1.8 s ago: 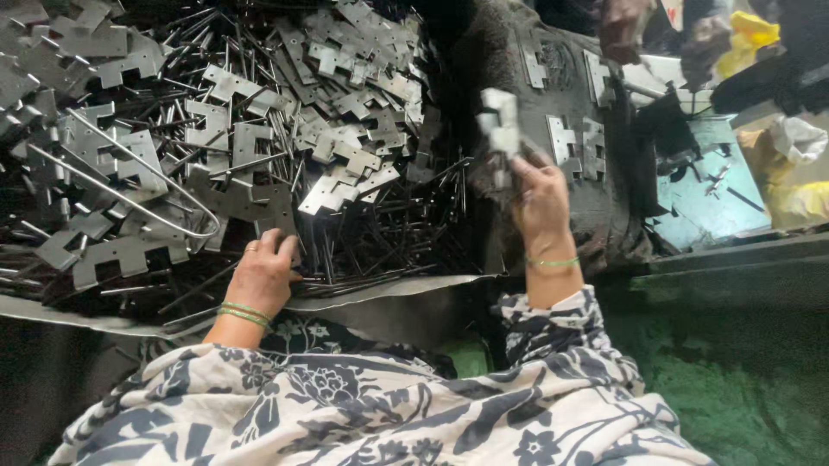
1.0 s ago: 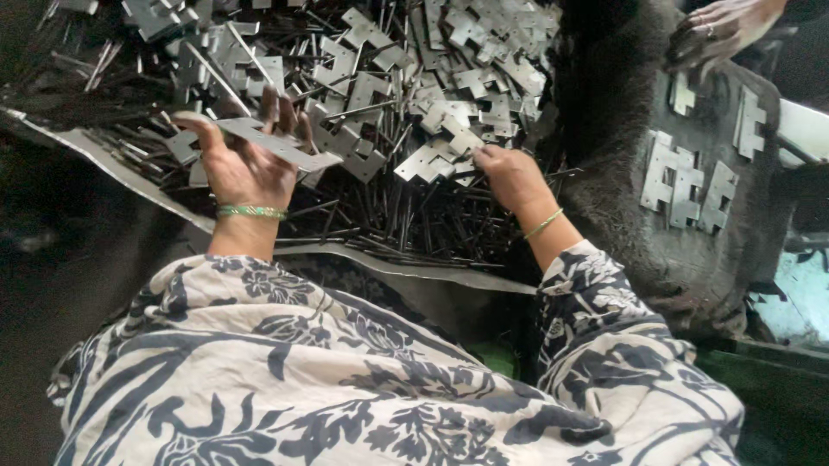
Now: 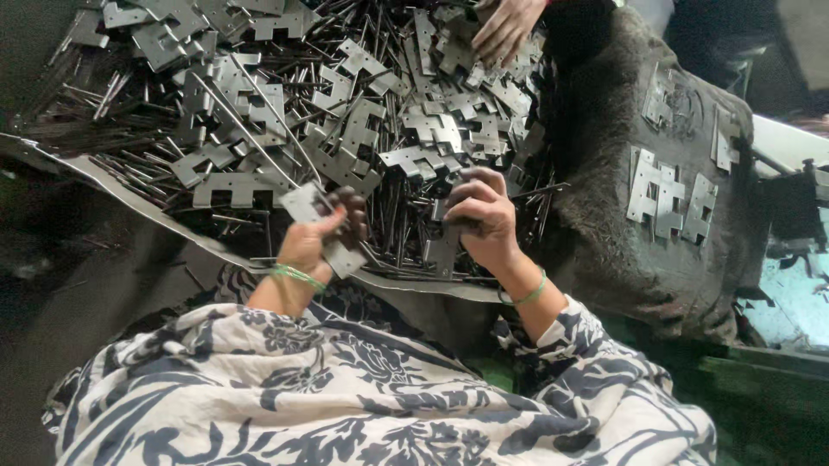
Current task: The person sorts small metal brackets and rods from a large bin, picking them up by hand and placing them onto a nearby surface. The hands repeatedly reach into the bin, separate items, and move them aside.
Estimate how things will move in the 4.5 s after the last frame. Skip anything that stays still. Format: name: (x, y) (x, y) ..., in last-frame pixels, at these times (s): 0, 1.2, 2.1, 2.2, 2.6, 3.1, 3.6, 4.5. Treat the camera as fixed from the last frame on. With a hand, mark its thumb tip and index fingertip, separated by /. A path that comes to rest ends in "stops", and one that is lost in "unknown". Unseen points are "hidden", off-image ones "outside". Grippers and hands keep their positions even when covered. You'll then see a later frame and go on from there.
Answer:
notched hinge plate with bent tabs: (324, 230) (566, 174) hidden hidden hidden hidden hidden hidden
flat notched hinge plate: (447, 236) (569, 173) hidden hidden hidden hidden hidden hidden
notched hinge plate with bent tabs: (350, 172) (335, 153) (361, 211) (365, 211) (366, 217) (376, 218) (555, 153) (650, 177)
flat notched hinge plate: hidden (468, 175) (508, 193) (518, 189) (492, 200) (456, 205) (554, 153) (650, 177)
notched hinge plate with bent tabs: (361, 127) (361, 127) (361, 127) (361, 127) (361, 127) (361, 127) (361, 127) (336, 141)
left hand: (336, 205)/(344, 196) (354, 166)/(361, 155) (370, 209)/(372, 210) (374, 213)/(376, 213) (370, 220)/(372, 222) (381, 193)/(391, 181) (374, 184)/(370, 146) (306, 131)/(330, 135)
right hand: (452, 225)/(447, 217) (564, 176)/(574, 145) (556, 194)/(533, 199) (547, 202)/(543, 191) (502, 220)/(497, 188) (455, 237)/(463, 191) (566, 187)/(567, 155) (411, 173)/(409, 143)

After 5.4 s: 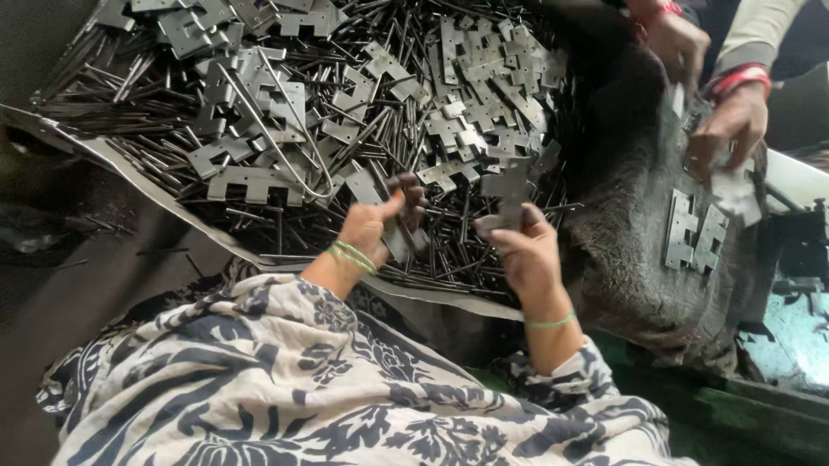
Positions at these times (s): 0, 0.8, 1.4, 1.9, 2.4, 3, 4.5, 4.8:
notched hinge plate with bent tabs: (385, 214) (683, 206) (657, 199) (657, 199) hidden hidden hidden hidden
flat notched hinge plate: (505, 201) (686, 206) (657, 199) (657, 199) hidden hidden hidden hidden
notched hinge plate with bent tabs: hidden (348, 166) (326, 152) (286, 168) (343, 163) (377, 216) (644, 204) (644, 204)
flat notched hinge plate: hidden (452, 176) (432, 177) (480, 174) (486, 241) (418, 198) (644, 204) (644, 204)
notched hinge plate with bent tabs: hidden hidden hidden hidden (300, 174) (300, 174) (323, 135) (324, 202)
left hand: (398, 193)/(410, 186) (322, 192)/(327, 184) (276, 140)/(268, 121) (308, 197)/(316, 143) (350, 207)/(351, 168) (377, 200)/(392, 188) (331, 148)/(332, 133) (344, 205)/(343, 204)
right hand: (494, 230)/(504, 204) (657, 216)/(687, 185) (432, 200)/(435, 171) (493, 189)/(484, 149) (504, 247)/(497, 220) (429, 243)/(432, 205) (521, 147)/(511, 137) (501, 167)/(488, 140)

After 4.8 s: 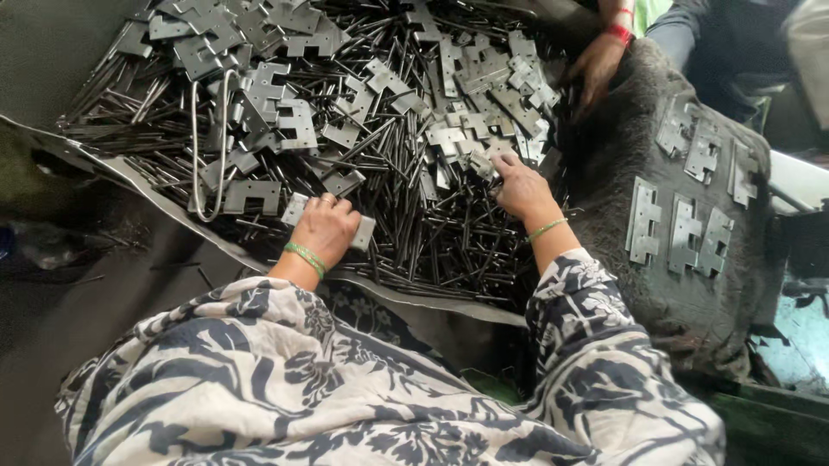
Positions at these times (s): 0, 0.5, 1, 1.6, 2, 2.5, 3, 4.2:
notched hinge plate with bent tabs: (329, 221) (312, 204) (325, 236) (428, 222) (680, 221) (651, 216) (651, 216) hidden
flat notched hinge plate: (490, 159) (489, 161) (526, 183) (439, 226) (680, 221) (651, 216) (651, 216) hidden
notched hinge plate with bent tabs: (342, 183) (342, 183) (346, 181) (351, 179) (355, 178) (355, 201) (330, 179) (348, 195)
flat notched hinge plate: hidden hidden hidden hidden hidden (532, 162) (520, 188) (530, 191)
left hand: (348, 224)/(348, 223) (317, 180)/(319, 176) (338, 213)/(349, 201) (427, 248)/(411, 213) (345, 209)/(351, 181) (354, 215)/(360, 198) (346, 206)/(349, 190) (316, 216)/(313, 177)
right hand: (506, 185)/(492, 159) (489, 181)/(482, 159) (517, 179)/(515, 173) (451, 267)/(451, 221) (663, 228)/(688, 195) (528, 207)/(525, 194) (537, 186)/(535, 178) (517, 215)/(530, 181)

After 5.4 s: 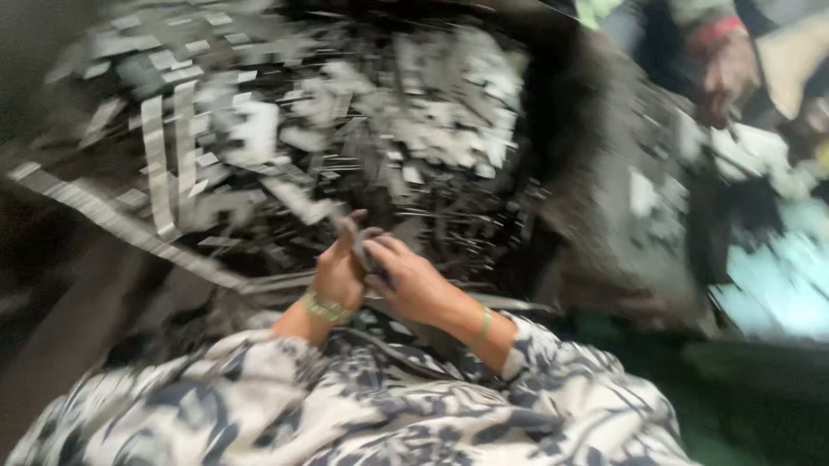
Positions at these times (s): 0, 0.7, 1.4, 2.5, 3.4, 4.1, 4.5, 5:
notched hinge plate with bent tabs: (355, 242) (630, 181) (594, 201) stops
flat notched hinge plate: (363, 249) (630, 181) (594, 201) stops
notched hinge plate with bent tabs: hidden (318, 199) (289, 206) (300, 205) (597, 167) (621, 192) stops
flat notched hinge plate: hidden hidden (524, 199) (448, 219) (597, 167) (621, 192) stops
notched hinge plate with bent tabs: (211, 206) (211, 206) (211, 206) (211, 206) (211, 206) (226, 200) (213, 202) (190, 204)
flat notched hinge plate: hidden hidden hidden hidden hidden hidden (438, 213) (499, 173)
left hand: (344, 223)/(369, 217) (303, 216)/(315, 195) (296, 172)/(283, 180) (308, 174)/(317, 178) (354, 256)/(337, 219) (268, 222)/(222, 186) (261, 234)/(221, 199) (242, 202)/(243, 201)
right hand: (373, 279)/(365, 243) (613, 194)/(621, 169) (532, 198)/(522, 195) (457, 231)/(455, 211) (588, 195)/(598, 174) (470, 223)/(455, 198) (448, 225)/(431, 204) (508, 176)/(527, 147)

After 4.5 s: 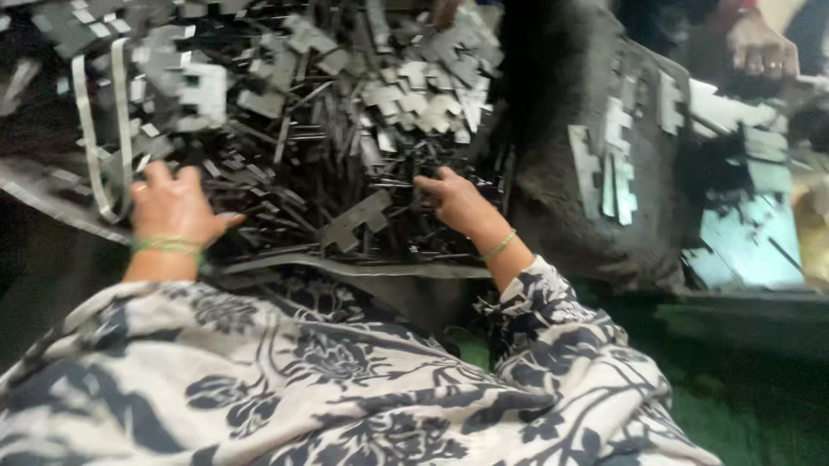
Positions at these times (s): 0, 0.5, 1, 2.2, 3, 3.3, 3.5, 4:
notched hinge plate with bent tabs: (183, 183) (156, 187) (117, 194) (390, 211) (669, 185) hidden hidden hidden
flat notched hinge plate: (427, 188) (492, 146) hidden (389, 211) (668, 186) hidden hidden hidden
notched hinge plate with bent tabs: hidden hidden hidden hidden (254, 194) (137, 135) (176, 152) (293, 207)
left hand: (241, 216)/(193, 179) (217, 183)/(218, 181) (147, 206)/(112, 140) (234, 149)/(213, 118) (232, 187)/(224, 178) (140, 175)/(147, 160) (203, 179)/(174, 129) (315, 213)/(317, 213)
right hand: (438, 200)/(420, 179) (501, 149)/(522, 117) (348, 194)/(344, 147) (422, 223)/(408, 193) (662, 195)/(671, 181) (647, 167)/(652, 154) (481, 194)/(467, 170) (399, 220)/(379, 206)

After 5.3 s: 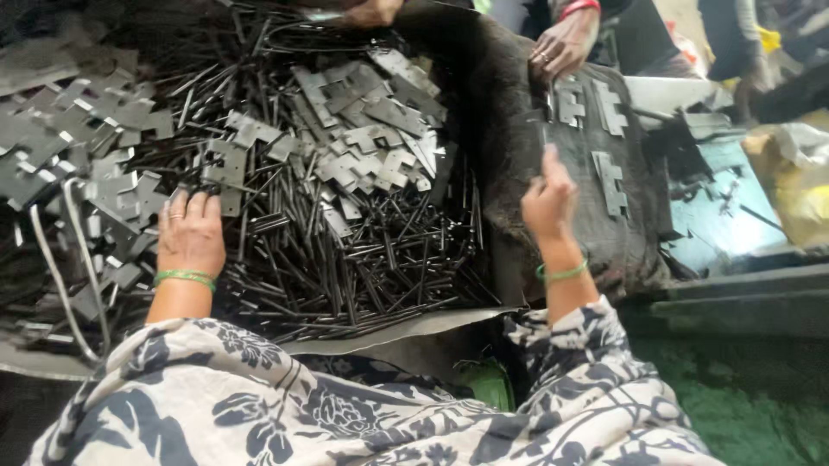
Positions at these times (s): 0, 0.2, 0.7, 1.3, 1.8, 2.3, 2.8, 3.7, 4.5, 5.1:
U-shaped bent metal rod: (71, 272) (71, 272) (71, 272) (71, 272) (71, 272) (71, 272) (71, 272) hidden (77, 129) (97, 116)
flat notched hinge plate: (545, 145) (570, 172) (562, 195) (562, 195) hidden hidden hidden hidden hidden hidden
notched hinge plate with bent tabs: (545, 145) (570, 172) (562, 195) (562, 195) hidden hidden hidden hidden hidden hidden
notched hinge plate with bent tabs: (224, 177) (224, 177) (170, 249) (186, 225) (258, 225) (321, 293) (561, 153) hidden hidden hidden
flat notched hinge plate: (262, 136) (262, 136) (275, 129) (262, 131) (379, 201) (330, 292) (562, 154) hidden hidden hidden
left hand: (212, 221)/(214, 198) (217, 219)/(222, 213) (150, 251)/(155, 249) (203, 230)/(177, 209) (248, 226)/(246, 216) (285, 266)/(309, 258) (117, 280)/(68, 281) (254, 288)/(249, 294) (253, 292)/(182, 259) (255, 285)/(180, 251)
right hand: (536, 185)/(547, 151) (567, 198)/(576, 169) (293, 147)/(310, 129) (278, 140)/(277, 135) (387, 215)/(380, 202) (339, 311)/(317, 273) (552, 186)/(565, 153) (267, 259)/(238, 244) (150, 174)/(132, 117) (158, 157)/(152, 114)

